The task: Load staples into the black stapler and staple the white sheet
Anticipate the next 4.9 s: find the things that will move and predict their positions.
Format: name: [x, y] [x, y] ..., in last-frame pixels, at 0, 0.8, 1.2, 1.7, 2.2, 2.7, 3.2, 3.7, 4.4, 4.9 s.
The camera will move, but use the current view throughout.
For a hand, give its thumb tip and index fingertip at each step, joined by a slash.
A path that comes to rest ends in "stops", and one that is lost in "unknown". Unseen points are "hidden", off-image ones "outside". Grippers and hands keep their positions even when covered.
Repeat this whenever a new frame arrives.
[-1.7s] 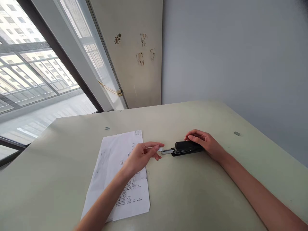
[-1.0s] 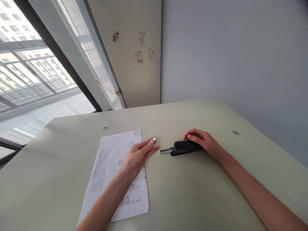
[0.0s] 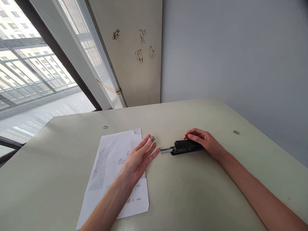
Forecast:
strip of staples: [153, 139] [158, 144] [161, 146] [169, 151] [170, 150] [170, 152] [170, 153] [166, 150] stops
left hand: [150, 140]/[150, 136] [155, 142]/[157, 141] [160, 144]/[158, 139] [167, 147]/[167, 143] [167, 153]/[167, 149] [166, 154]/[166, 150] [166, 155]/[167, 152] [164, 151]/[163, 150] [162, 151]/[162, 150] [165, 152]/[164, 151]
right hand: [188, 135]/[186, 138] [188, 135]/[186, 138] [188, 135]/[185, 138] [175, 153]/[171, 150] [176, 152]/[172, 150] [176, 153]/[172, 151] [173, 153]/[171, 150] [185, 140]/[181, 137] [184, 141]/[179, 139] [184, 141]/[179, 139]

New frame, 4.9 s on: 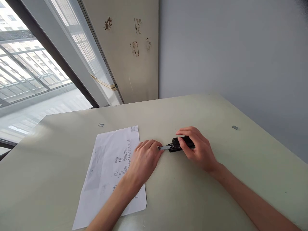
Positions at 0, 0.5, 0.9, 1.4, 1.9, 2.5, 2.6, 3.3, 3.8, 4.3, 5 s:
black stapler: [186, 142] [184, 143] [183, 150] [180, 157] [180, 159] [180, 161] [179, 162] [173, 155] [176, 154] [171, 154] [164, 159]
strip of staples: [165, 148] [165, 148] [171, 159] hidden hidden hidden hidden hidden hidden hidden hidden
white printed sheet: [113, 171] [113, 171] [113, 171] [113, 171] [113, 171] [116, 173] [116, 173] [133, 195] [149, 201] [153, 201] [156, 202]
left hand: [162, 149]/[161, 149] [161, 150]/[160, 152] [170, 161]/[167, 164] [176, 170]/[170, 157] [176, 167]/[169, 158] [130, 142]/[127, 134] [127, 143]/[122, 133] [140, 152]/[133, 151] [149, 157]/[146, 156] [149, 158]/[148, 156] [150, 158]/[148, 156]
right hand: [182, 138]/[177, 137] [188, 125]/[184, 134] [186, 126]/[185, 135] [180, 130]/[178, 141] [182, 129]/[178, 139] [182, 168]/[177, 157] [183, 169]/[178, 158] [177, 159]/[175, 153] [176, 159]/[175, 152] [171, 157]/[172, 151] [159, 133]/[157, 135]

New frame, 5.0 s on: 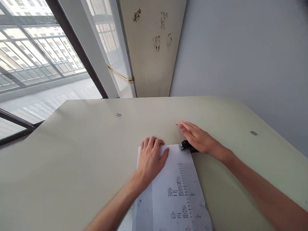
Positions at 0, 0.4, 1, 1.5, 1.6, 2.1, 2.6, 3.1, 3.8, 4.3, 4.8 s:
black stapler: [192, 148] [187, 149] [186, 150] [186, 150] [186, 150] [186, 150] [183, 150] [209, 143] [188, 146] [194, 143] [194, 143]
white printed sheet: [170, 189] [170, 189] [170, 189] [170, 189] [170, 189] [170, 189] [170, 189] [170, 189] [168, 187] [164, 181] [157, 168]
left hand: [166, 149]/[164, 147] [166, 150]/[164, 147] [166, 150]/[165, 147] [166, 150]/[165, 147] [166, 150]/[165, 147] [166, 150]/[165, 147] [165, 150]/[164, 147] [165, 152]/[165, 149] [149, 140]/[149, 147] [145, 137]/[139, 148] [115, 129]/[118, 143]
right hand: [180, 126]/[175, 129] [174, 127]/[172, 130] [174, 128]/[172, 130] [173, 129]/[171, 132] [174, 129]/[172, 133] [174, 129]/[172, 133] [172, 130]/[171, 131] [172, 133]/[170, 129] [184, 125]/[175, 128] [212, 131]/[203, 131] [200, 137]/[195, 134]

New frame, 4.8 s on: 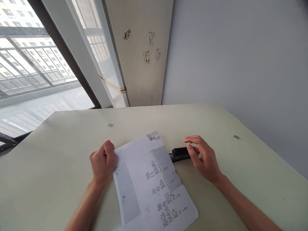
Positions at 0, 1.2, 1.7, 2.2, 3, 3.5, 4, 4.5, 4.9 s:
black stapler: [183, 153] [183, 153] [183, 153] [179, 153] [176, 154] stops
white printed sheet: [150, 181] [207, 138] [210, 137] stops
left hand: [108, 143]/[110, 157] [127, 142]/[126, 156] [131, 144]/[127, 157] [139, 147]/[133, 158] [165, 160]/[163, 157] [165, 160]/[162, 158] [149, 145]/[153, 144] [150, 144]/[157, 146] [134, 141]/[147, 140]
right hand: [189, 146]/[184, 144] [209, 131]/[210, 125] [199, 144]/[195, 136] [176, 157]/[176, 153] [188, 145]/[182, 148] [188, 145]/[181, 149] stops

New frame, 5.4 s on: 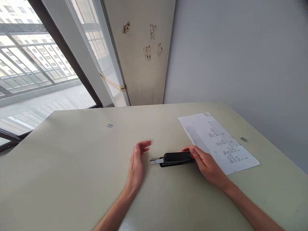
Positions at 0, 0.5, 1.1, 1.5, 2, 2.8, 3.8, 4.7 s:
black stapler: [178, 158] [180, 159] [175, 176] [182, 162] [181, 158] [177, 162] [182, 158] [174, 157]
strip of staples: [159, 161] [159, 160] [153, 161] [150, 162] [135, 157] [146, 161] [185, 184] [202, 141]
left hand: [136, 144]/[149, 144] [147, 145]/[159, 148] [149, 148]/[162, 152] [151, 150]/[159, 153] [140, 147]/[136, 157] [151, 150]/[149, 160] [181, 164]/[200, 164] [171, 162]/[165, 144]
right hand: [191, 149]/[181, 152] [182, 162]/[180, 156] [176, 166]/[171, 174] [187, 159]/[177, 157] [185, 161]/[182, 154] [181, 167]/[177, 159] [185, 180]/[184, 181] [199, 143]/[198, 139]

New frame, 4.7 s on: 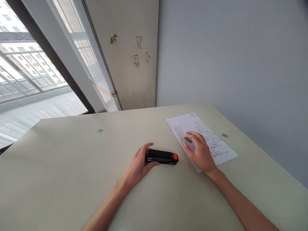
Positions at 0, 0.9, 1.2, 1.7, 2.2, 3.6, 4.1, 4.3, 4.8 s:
black stapler: [162, 157] [98, 133] stops
left hand: [159, 162]/[154, 145] [98, 138]/[84, 131] [112, 146]/[100, 138] [134, 158]/[133, 161] [134, 157]/[133, 161] [132, 158]/[130, 164] [131, 158]/[129, 164] [131, 158]/[130, 163] [133, 157]/[131, 163]
right hand: [186, 142]/[184, 139] [176, 156]/[172, 157] [171, 164]/[167, 168] [169, 162]/[166, 166] [169, 162]/[166, 165] [169, 162]/[166, 165] [169, 162]/[166, 165] [169, 162]/[166, 165] [190, 139]/[188, 140]

